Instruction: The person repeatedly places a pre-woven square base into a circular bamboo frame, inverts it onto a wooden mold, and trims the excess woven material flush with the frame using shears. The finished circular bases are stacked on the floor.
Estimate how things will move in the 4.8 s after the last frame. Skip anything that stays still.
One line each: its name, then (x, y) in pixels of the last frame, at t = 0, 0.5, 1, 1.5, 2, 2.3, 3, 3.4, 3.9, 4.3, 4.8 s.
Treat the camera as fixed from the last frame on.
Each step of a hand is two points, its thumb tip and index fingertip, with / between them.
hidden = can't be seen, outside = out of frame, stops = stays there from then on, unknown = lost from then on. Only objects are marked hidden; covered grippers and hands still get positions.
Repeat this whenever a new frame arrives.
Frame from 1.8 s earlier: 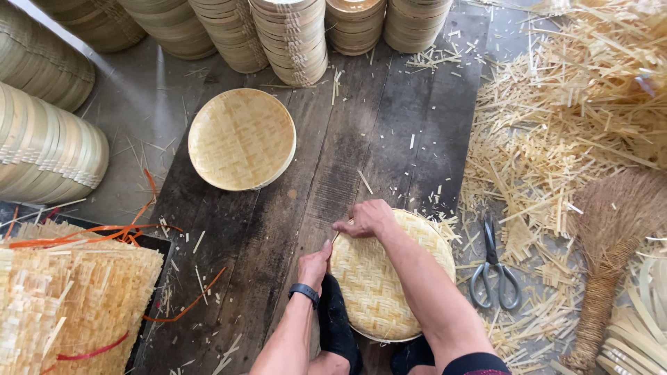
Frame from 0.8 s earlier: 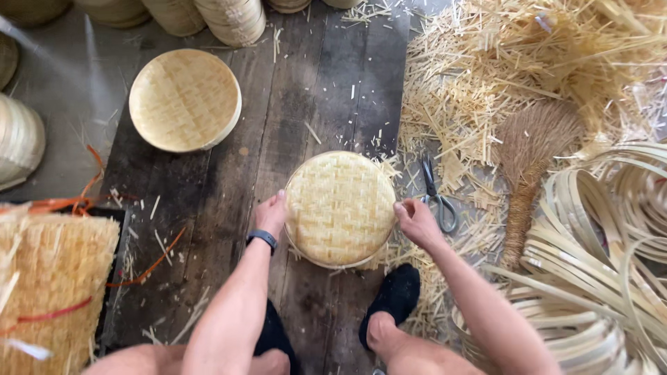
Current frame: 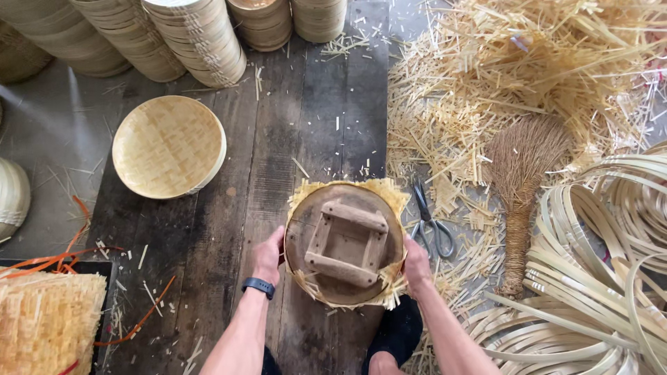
metal shears: (428, 223) (428, 223) (428, 223) (428, 223) (427, 229) (425, 262) (405, 238) (403, 230) (401, 229) (398, 228) (395, 225)
left hand: (280, 229)/(290, 235) (358, 298)/(346, 278) (349, 293)/(342, 261) (325, 286)/(341, 259) (386, 234)/(342, 213) (383, 256)/(362, 219) (378, 263)/(360, 224) (372, 272)/(365, 227) (359, 285)/(368, 240) (335, 290)/(367, 258) (376, 274)/(351, 241)
right hand: (406, 235)/(400, 237) (351, 239)/(341, 212) (360, 236)/(359, 208) (375, 237)/(377, 215) (425, 258)/(434, 249) (422, 272)/(436, 276) (416, 249)/(425, 245) (408, 240)/(423, 233) (411, 237)/(421, 233) (409, 240)/(421, 230) (404, 237)/(416, 226)

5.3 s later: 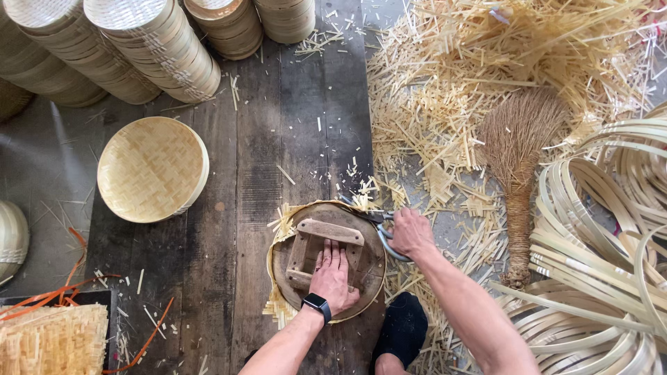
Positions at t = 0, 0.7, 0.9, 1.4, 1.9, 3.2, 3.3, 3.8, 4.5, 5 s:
metal shears: (379, 220) (397, 235) (375, 222) (377, 227) (374, 222) (401, 237) (381, 225) (391, 236) (413, 228) (442, 224)
left hand: (354, 290)/(339, 247) (320, 309)/(338, 269) (319, 310)/(338, 269) (367, 272)/(333, 238) (360, 288)/(342, 243) (366, 293)/(343, 251) (366, 293)/(343, 250) (356, 307)/(350, 260) (328, 317)/(345, 274) (349, 213)/(340, 211)
right hand: (391, 231)/(401, 221) (409, 242)/(417, 235) (390, 233)/(400, 222) (394, 238)/(401, 223) (383, 230)/(395, 218) (402, 241)/(420, 236) (390, 232)/(406, 226) (392, 243)/(410, 228) (424, 235)/(433, 239) (382, 250)/(385, 250)

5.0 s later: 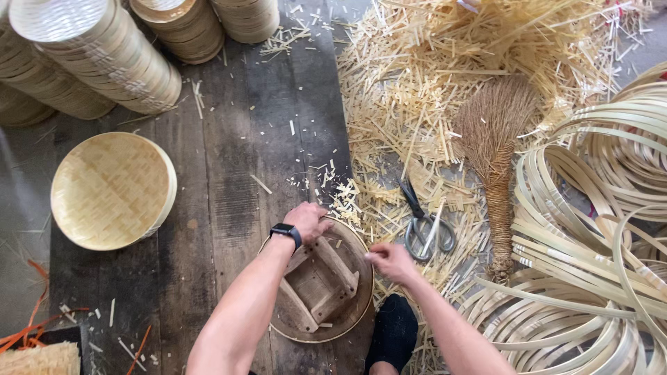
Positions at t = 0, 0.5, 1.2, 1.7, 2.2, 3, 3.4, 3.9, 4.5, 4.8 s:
round woven bamboo tray: (317, 280) (316, 283) (325, 270) (320, 264) (312, 259) (268, 224) (288, 255) (302, 253) (194, 192) (105, 192)
round wooden mold: (317, 280) (317, 280) (324, 272) (320, 267) (312, 266) (368, 285) (361, 267) (370, 268) (303, 273) (303, 273)
left hand: (330, 223)/(321, 221) (328, 225)/(322, 217) (265, 258)/(266, 267) (300, 319)/(294, 323) (283, 302)/(269, 297) (200, 235)/(206, 227) (215, 228)/(225, 236) (365, 300)/(351, 270) (203, 260)/(212, 249) (144, 239)/(147, 227)
right hand: (368, 257)/(370, 257) (363, 259)/(368, 261) (380, 258)/(384, 249) (374, 273)/(377, 275) (306, 282)/(317, 253) (425, 292)/(394, 261) (390, 269)/(363, 265) (372, 293)/(348, 302) (377, 292)/(358, 305) (373, 283)/(349, 297)

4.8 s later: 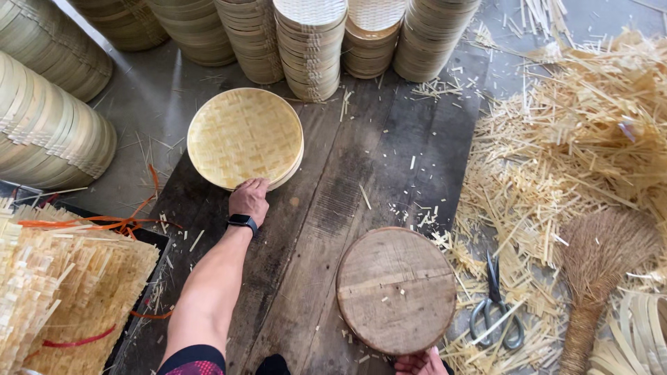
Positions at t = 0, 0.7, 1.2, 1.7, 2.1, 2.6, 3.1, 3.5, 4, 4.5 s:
stack of square woven mats: (26, 281) (26, 281) outside outside outside (27, 287) stops
left hand: (260, 192)/(267, 183) (223, 190)/(229, 169) (44, 305)/outside (60, 240)/(50, 252) (130, 286)/(52, 261) (94, 300)/(33, 281) (78, 316)/(10, 287) (54, 326)/(8, 296) (11, 302)/outside outside
right hand: (431, 332)/(398, 332) (433, 331)/(414, 327) (397, 345)/(374, 355) (404, 342)/(381, 348) (410, 347)/(385, 350) (411, 348)/(388, 351) (413, 351)/(390, 352) (412, 349)/(389, 351) (415, 348)/(391, 350) (451, 325)/(431, 337)

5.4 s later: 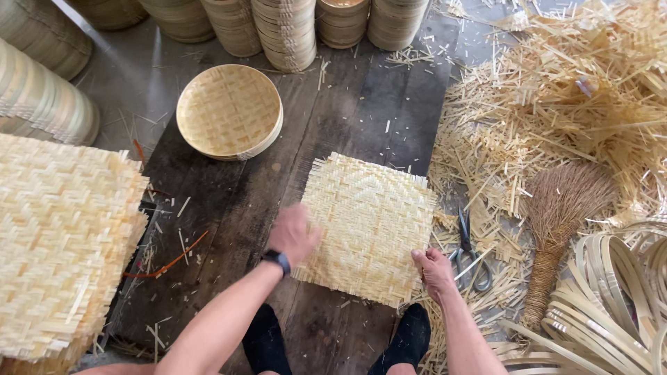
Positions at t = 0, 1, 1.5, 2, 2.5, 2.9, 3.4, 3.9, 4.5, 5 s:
square woven bamboo mat: (365, 229) (386, 234) (365, 224) stops
thin bamboo hoop: hidden hidden hidden hidden outside (470, 211) (398, 220) (394, 217) (392, 281) (396, 300)
left hand: (318, 235)/(310, 230) (367, 271)/(368, 272) (312, 220)/(306, 216) (314, 218)/(300, 208) (337, 203)/(320, 177) (371, 175)/(365, 154) (315, 178)/(333, 187) (404, 272)/(397, 252) (347, 222)/(353, 240) (349, 222)/(345, 246)
right hand: (414, 252)/(416, 255) (360, 260)/(369, 233) (356, 251)/(367, 223) (542, 237)/(562, 229) (661, 338)/(664, 338) (580, 213)/(561, 217) (494, 212)/(470, 208) (468, 210)/(448, 204) (380, 232)/(401, 206) (378, 231)/(415, 237)

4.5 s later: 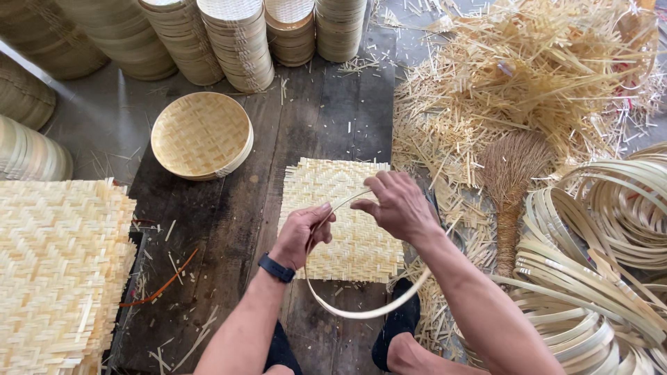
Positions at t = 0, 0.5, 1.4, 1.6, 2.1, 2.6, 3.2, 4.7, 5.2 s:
square woven bamboo mat: (342, 221) (342, 221) (342, 221) (342, 221) (342, 221) (342, 221) (342, 221) (347, 201) (345, 214)
thin bamboo hoop: (370, 250) (377, 268) (361, 236) (361, 232) (351, 214) (344, 215) (345, 215) (348, 208) (344, 217)
left hand: (323, 205)/(331, 221) (325, 206)/(325, 227) (288, 203)/(288, 222) (285, 201)/(286, 221) (276, 204)/(289, 213) (294, 213)/(292, 204) (296, 213)/(289, 208) (343, 161)/(342, 162) (344, 165)/(334, 177)
right hand: (353, 208)/(368, 184) (352, 209)/(385, 210) (432, 190)/(441, 213) (436, 192)/(428, 211) (421, 201)/(416, 207) (393, 220)/(397, 211) (394, 217)/(399, 213) (339, 227)/(333, 213) (359, 162)/(358, 168)

